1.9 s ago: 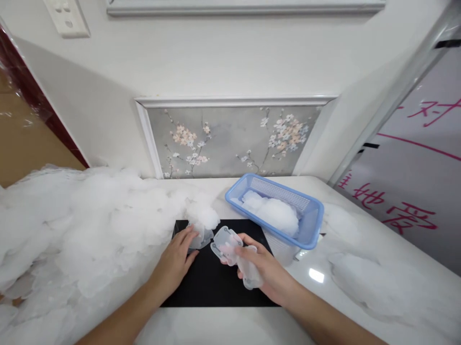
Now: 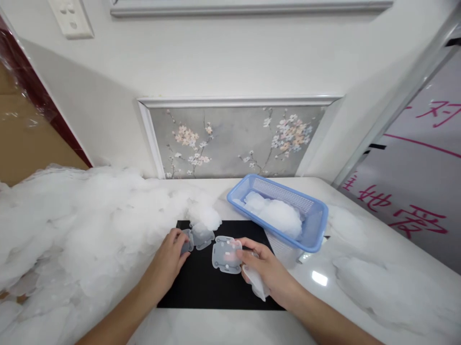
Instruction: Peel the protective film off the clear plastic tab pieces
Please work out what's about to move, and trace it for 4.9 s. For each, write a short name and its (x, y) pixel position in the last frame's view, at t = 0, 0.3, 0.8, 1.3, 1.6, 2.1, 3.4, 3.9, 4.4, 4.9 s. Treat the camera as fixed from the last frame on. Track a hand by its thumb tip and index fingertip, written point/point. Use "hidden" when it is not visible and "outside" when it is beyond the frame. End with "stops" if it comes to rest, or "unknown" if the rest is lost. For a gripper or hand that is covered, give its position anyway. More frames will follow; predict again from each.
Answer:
bunch of clear plastic tabs: (254, 281) (254, 278) (243, 271) (244, 285) (255, 287) (259, 284) (245, 274) (261, 288) (271, 246) hidden
clear plastic tab: (185, 241) (183, 240) (200, 253) (216, 264) (221, 262) (224, 259) hidden hidden hidden hidden
clear plastic tab: (203, 238) (203, 238) (203, 238) (203, 238) (200, 241) (193, 240) (215, 263) (230, 256) (249, 219) hidden
small pile of clear plastic tabs: (206, 218) (206, 218) (206, 218) (206, 218) (206, 218) (206, 218) (206, 218) (209, 220) (200, 239) (192, 252)
left hand: (190, 251)/(190, 249) (188, 243)/(183, 250) (190, 237)/(193, 247) (203, 251)/(204, 250) (201, 249)/(202, 244) (193, 253)/(194, 257) (203, 255)/(200, 263) (215, 233)/(219, 216) (196, 252)/(215, 249) (204, 272)/(214, 243)
right hand: (235, 247)/(231, 250) (238, 243)/(233, 248) (236, 264)/(230, 260) (225, 256)/(227, 265) (229, 254)/(226, 254) (234, 254)/(227, 247) (234, 266)/(228, 270) (237, 254)/(231, 250) (258, 213)/(255, 216) (233, 205)/(229, 203)

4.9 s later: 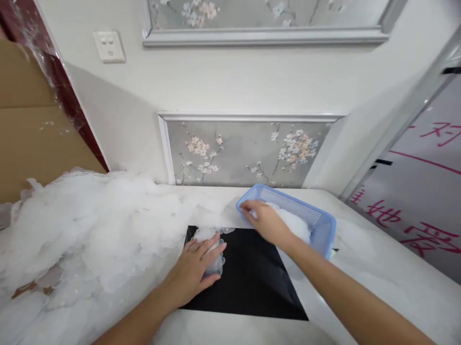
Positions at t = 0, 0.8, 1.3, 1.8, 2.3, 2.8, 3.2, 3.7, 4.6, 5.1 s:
small pile of clear plastic tabs: (210, 251) (215, 236) stops
clear plastic tab: hidden (244, 251) (243, 255) (243, 255) (245, 253) (247, 249) (252, 254) (251, 255) (260, 279) (263, 282)
clear plastic tab: hidden (200, 246) (202, 239) (212, 255) (219, 261) (219, 262) (216, 260) (216, 260) (226, 271) (227, 273)
left hand: (217, 275)/(226, 247) (201, 251)/(204, 246) (197, 238)/(197, 231) (208, 249)/(205, 236) (208, 280)/(216, 237) (209, 281)/(217, 240) (211, 276)/(217, 241) (214, 269)/(217, 240) (222, 280)/(228, 250) (225, 270)/(230, 252)
right hand: (244, 211)/(240, 210) (252, 248)/(249, 245) (254, 250)/(244, 243) (257, 261)/(245, 236) (262, 266)/(247, 237) (251, 253)/(247, 246) (260, 240)/(250, 240) (267, 229)/(247, 238) (239, 265)/(239, 267) (241, 257)/(243, 274)

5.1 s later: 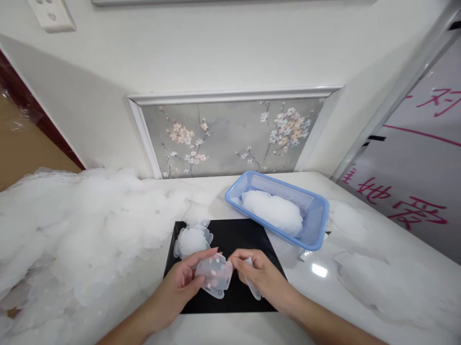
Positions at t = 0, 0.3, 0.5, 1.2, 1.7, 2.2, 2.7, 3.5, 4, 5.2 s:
clear plastic tab: (252, 281) (253, 283) (252, 284) (253, 288) (257, 286) (261, 283) (236, 259) (277, 270) (248, 271) hidden
clear plastic tab: hidden hidden hidden hidden hidden (191, 240) (189, 245) (204, 256) (215, 269) (236, 259)
left hand: (211, 273)/(218, 250) (212, 275)/(218, 251) (213, 277)/(220, 254) (208, 271)/(216, 250) (191, 250)/(195, 236) (188, 249)/(189, 249) (177, 250)/(186, 239) (182, 240)/(199, 233) (186, 243)/(213, 244) (188, 265)/(203, 257)
right hand: (228, 255)/(231, 273) (228, 261)/(232, 273) (231, 267)/(232, 276) (229, 272)/(231, 276) (392, 258)/(388, 260) (238, 253)/(244, 264) (243, 250)/(243, 251) (252, 242)/(259, 255) (240, 272)/(228, 248) (244, 252)/(242, 252)

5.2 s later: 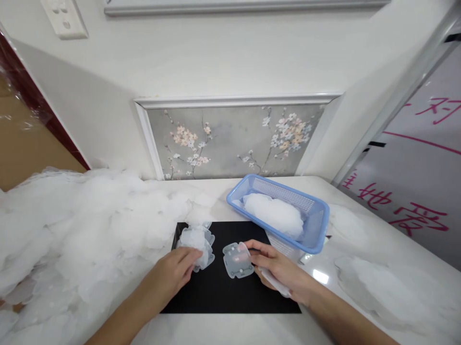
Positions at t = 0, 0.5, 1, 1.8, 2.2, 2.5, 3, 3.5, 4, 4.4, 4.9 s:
clear plastic tab: (238, 260) (243, 259) (257, 267) hidden hidden hidden hidden hidden hidden hidden hidden
bunch of clear plastic tabs: (277, 284) (270, 281) (268, 288) (278, 290) (280, 290) (279, 289) (268, 277) (249, 273) (276, 289) (277, 288) (274, 292)
clear plastic tab: (196, 253) (214, 270) (219, 274) (236, 263) (236, 262) (238, 260) hidden hidden hidden hidden hidden
clear plastic tab: hidden hidden hidden (196, 243) (192, 242) (186, 247) (211, 264) (218, 267) (237, 262) stops
clear plastic tab: hidden hidden hidden hidden hidden hidden hidden hidden (202, 256) (201, 250) (204, 269)
left hand: (190, 265)/(204, 257) (198, 249)/(212, 250) (194, 245)/(219, 251) (192, 258)/(198, 243) (187, 249)/(190, 251) (182, 239)/(181, 247) (201, 249)/(206, 248) (204, 254)/(210, 245) (200, 274)/(211, 261) (195, 253)/(196, 262) (190, 243)/(200, 249)
right hand: (245, 253)/(243, 253) (247, 244)/(244, 249) (244, 261)/(249, 260) (244, 258)/(238, 257) (247, 258)/(238, 255) (248, 260)/(241, 256) (245, 243)/(255, 256) (238, 273)/(226, 266) (243, 252)/(240, 250) (248, 252)/(241, 249) (243, 252)/(243, 249)

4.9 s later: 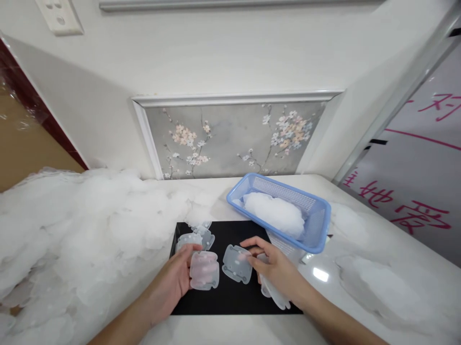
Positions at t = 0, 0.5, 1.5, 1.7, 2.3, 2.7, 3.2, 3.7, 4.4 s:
bunch of clear plastic tabs: (275, 292) (263, 288) (275, 292) (278, 287) (280, 285) (281, 286) (264, 312) (263, 324) (268, 330)
clear plastic tab: (204, 270) (211, 271) (239, 266) (241, 262) (241, 259) (241, 259) hidden hidden hidden
clear plastic tab: hidden hidden (190, 248) (190, 248) (192, 250) (196, 255) (216, 287) (217, 294) (220, 299)
left hand: (189, 244)/(200, 250) (189, 241)/(210, 248) (193, 255)/(197, 245) (192, 258)/(195, 245) (193, 259)/(193, 264) (194, 250)/(192, 260) (223, 288)/(222, 285) (226, 291)/(221, 281) (228, 294)/(228, 292)
right hand: (243, 252)/(243, 249) (243, 258)/(255, 264) (243, 257)/(242, 255) (247, 256)/(244, 251) (247, 254)/(245, 251) (247, 252)/(245, 250) (233, 277)/(232, 275) (230, 286)/(236, 292) (226, 294)/(235, 303)

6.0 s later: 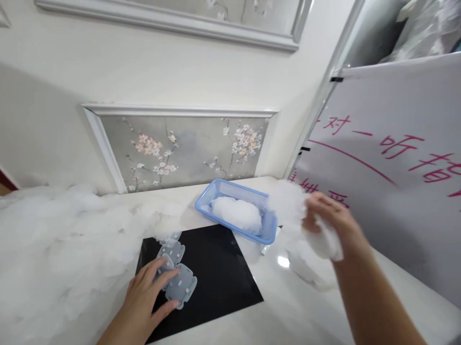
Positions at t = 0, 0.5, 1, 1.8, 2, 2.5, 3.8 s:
bunch of clear plastic tabs: (326, 240) (367, 268) (356, 257) hidden hidden hidden hidden
clear plastic tab: (180, 285) (180, 285) (172, 300) (166, 306) (168, 297) (177, 278) (191, 267)
clear plastic tab: (165, 265) (165, 265) (165, 265) (165, 265) (165, 265) (165, 265) (163, 283)
left hand: (170, 290)/(177, 270) (168, 296)/(175, 290) (169, 301)/(185, 284) (172, 290)/(178, 287) (172, 282)/(172, 266) (176, 292)/(174, 257) (154, 266)/(153, 281)
right hand: (301, 202)/(303, 212) (345, 244)/(349, 250) (325, 230)/(328, 232) (203, 277)/(200, 261) (192, 292)/(186, 271) (205, 284)/(191, 264) (210, 241)/(199, 251)

